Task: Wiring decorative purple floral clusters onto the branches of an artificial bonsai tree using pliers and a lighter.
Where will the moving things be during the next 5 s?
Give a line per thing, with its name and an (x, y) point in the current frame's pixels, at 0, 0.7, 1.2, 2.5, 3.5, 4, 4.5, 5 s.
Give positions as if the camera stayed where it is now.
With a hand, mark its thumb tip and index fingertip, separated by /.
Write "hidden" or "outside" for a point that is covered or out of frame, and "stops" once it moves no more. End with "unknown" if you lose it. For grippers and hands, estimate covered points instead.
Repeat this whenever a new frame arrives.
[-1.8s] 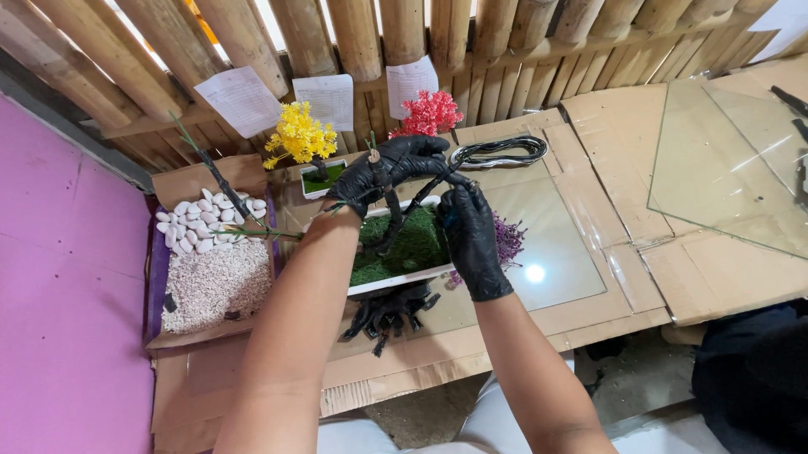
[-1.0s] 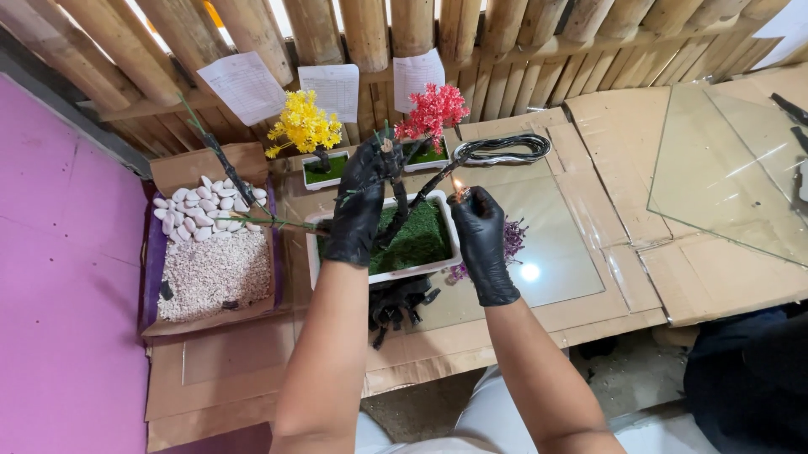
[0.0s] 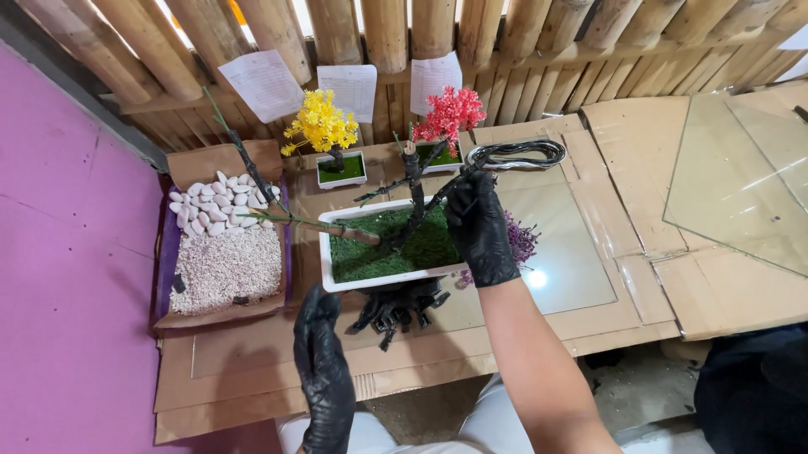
blue lighter: (472, 197) (467, 206) hidden hidden (410, 250) (439, 251) (406, 256) (463, 313)
left hand: (319, 325)/(313, 292) (313, 356)/(309, 326) (326, 363)/(322, 335) (328, 327)/(326, 313) (323, 325)/(325, 311) (325, 325)/(326, 313) (325, 326)/(328, 312) (333, 321)/(334, 313)
right hand: (483, 173)/(472, 182) (463, 171)/(454, 169) (466, 172)/(454, 174) (424, 248)/(421, 257) (412, 223)/(399, 238) (408, 253)/(445, 212) (396, 259)/(398, 225) (452, 322)/(456, 299)

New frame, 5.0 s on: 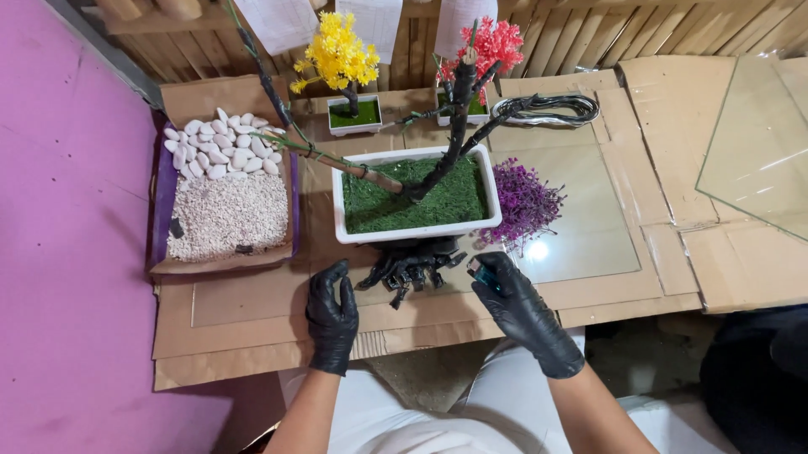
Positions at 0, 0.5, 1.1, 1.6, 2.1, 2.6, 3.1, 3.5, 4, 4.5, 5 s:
blue lighter: (484, 274) (495, 258) (498, 264) stops
left hand: (344, 277)/(345, 268) (349, 275)/(349, 274) (343, 272)/(338, 271) (342, 233)/(342, 237) (342, 231)/(349, 237) (339, 226)/(347, 232) (329, 206)/(336, 213) (322, 183)/(329, 193) (331, 152)/(337, 161) (342, 126)/(345, 139) (350, 116)/(351, 124)
right hand: (472, 282)/(477, 259) (495, 264)/(491, 243) (514, 256)/(512, 253) (482, 149)/(484, 151) (479, 151)/(482, 151) (477, 151)/(482, 152) (483, 163)/(484, 169) (487, 179)/(488, 185) (488, 199)/(492, 204) (458, 227)/(468, 234) (436, 247)/(445, 251)

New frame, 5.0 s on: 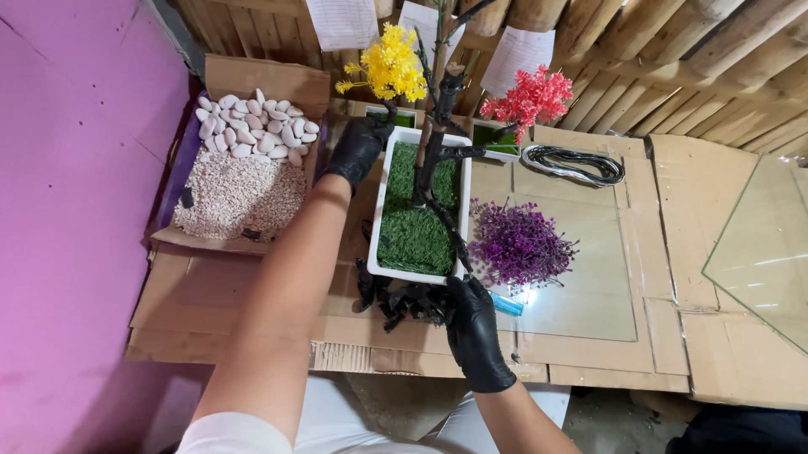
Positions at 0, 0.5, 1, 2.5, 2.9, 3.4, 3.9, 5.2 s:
long black plastic strip: hidden hidden hidden (447, 297) (453, 304) (463, 306) (484, 300) (515, 280)
left hand: (386, 124)/(383, 131) (371, 139)/(377, 142) (345, 309)/(341, 302) (457, 313)/(451, 298) (436, 309)/(437, 299) (453, 308)/(458, 296) (419, 299)/(421, 299) (410, 304)/(428, 293)
right hand: (445, 274)/(453, 280) (466, 291)/(467, 279) (447, 301)/(454, 278) (451, 301)/(456, 300) (467, 305)/(472, 300) (468, 309)/(477, 302) (545, 286)/(563, 288) (694, 276)/(713, 276)

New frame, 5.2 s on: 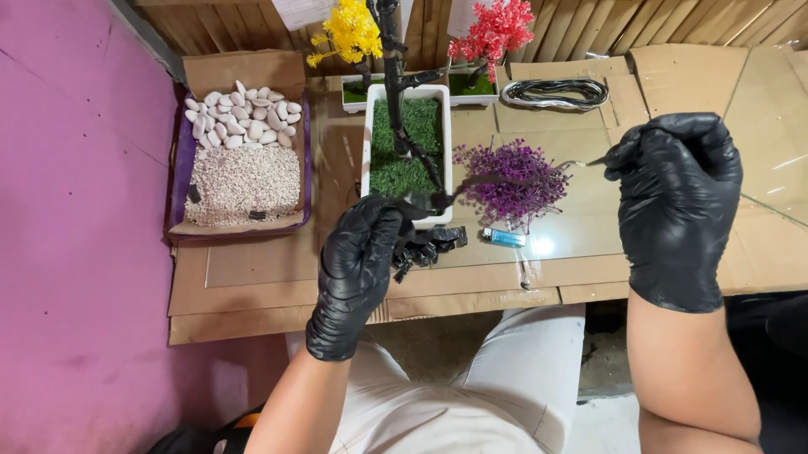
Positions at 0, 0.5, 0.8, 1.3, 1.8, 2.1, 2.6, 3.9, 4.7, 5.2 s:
long black plastic strip: (486, 179) (480, 213) (462, 193) (455, 235) (422, 246) (430, 257) (441, 265) (457, 281) (482, 263) (471, 269)
left hand: (395, 216)/(410, 206) (385, 195)/(379, 178) (363, 181)/(387, 163) (412, 200)/(422, 188) (339, 239)/(330, 187) (434, 290)/(427, 230) (422, 263)/(426, 242) (441, 269)/(442, 268) (388, 210)/(393, 204) (372, 213)/(375, 208)
right hand: (650, 141)/(666, 135) (587, 200)/(596, 199) (582, 204)/(581, 196) (467, 255)/(455, 229) (450, 258)/(442, 252) (450, 264)/(446, 251) (445, 268)/(439, 261) (456, 281)/(452, 273) (506, 174)/(505, 167) (463, 192)/(463, 176)

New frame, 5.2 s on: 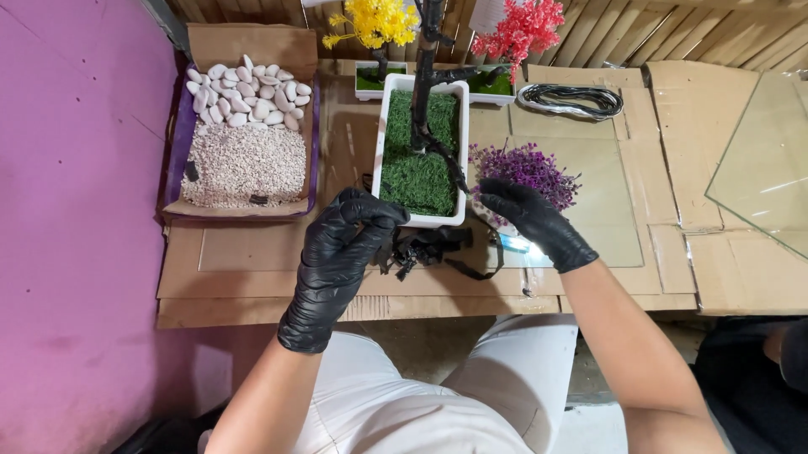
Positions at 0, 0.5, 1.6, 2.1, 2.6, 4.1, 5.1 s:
short black plastic strip: (401, 219) (456, 237) (433, 220) (438, 187) (435, 124) (429, 104) (418, 109)
left hand: (397, 216)/(401, 211) (454, 230)/(449, 217) (438, 260)/(403, 197) (411, 191)/(409, 180) (406, 127)/(405, 119) (418, 124)/(413, 114) (422, 114)/(406, 96)
right hand: (482, 198)/(481, 180) (447, 274)/(463, 234) (462, 222)/(448, 208) (465, 184)/(456, 169) (451, 117)/(444, 110) (444, 77)/(446, 71) (414, 94)/(408, 75)

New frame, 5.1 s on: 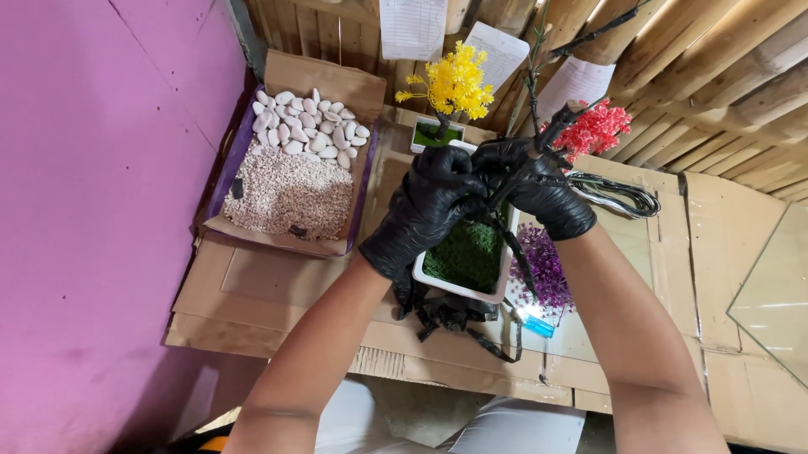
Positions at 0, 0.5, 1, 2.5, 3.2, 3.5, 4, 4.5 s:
short black plastic strip: (486, 187) (492, 200) (490, 206) (477, 219) (476, 224) (472, 233) (473, 242) (479, 244)
left hand: (492, 195)/(482, 176) (491, 204)/(483, 198) (484, 202)/(475, 201) (475, 204)/(473, 195) (481, 206)/(475, 202) (480, 211)/(474, 205) (488, 210)/(483, 201) (489, 209)/(485, 200)
right hand: (482, 170)/(480, 151) (505, 205)/(507, 185) (490, 196)/(497, 178) (457, 226)/(477, 213) (461, 219)/(458, 207) (443, 233)/(442, 219) (467, 255)/(461, 248) (485, 266)/(464, 255)

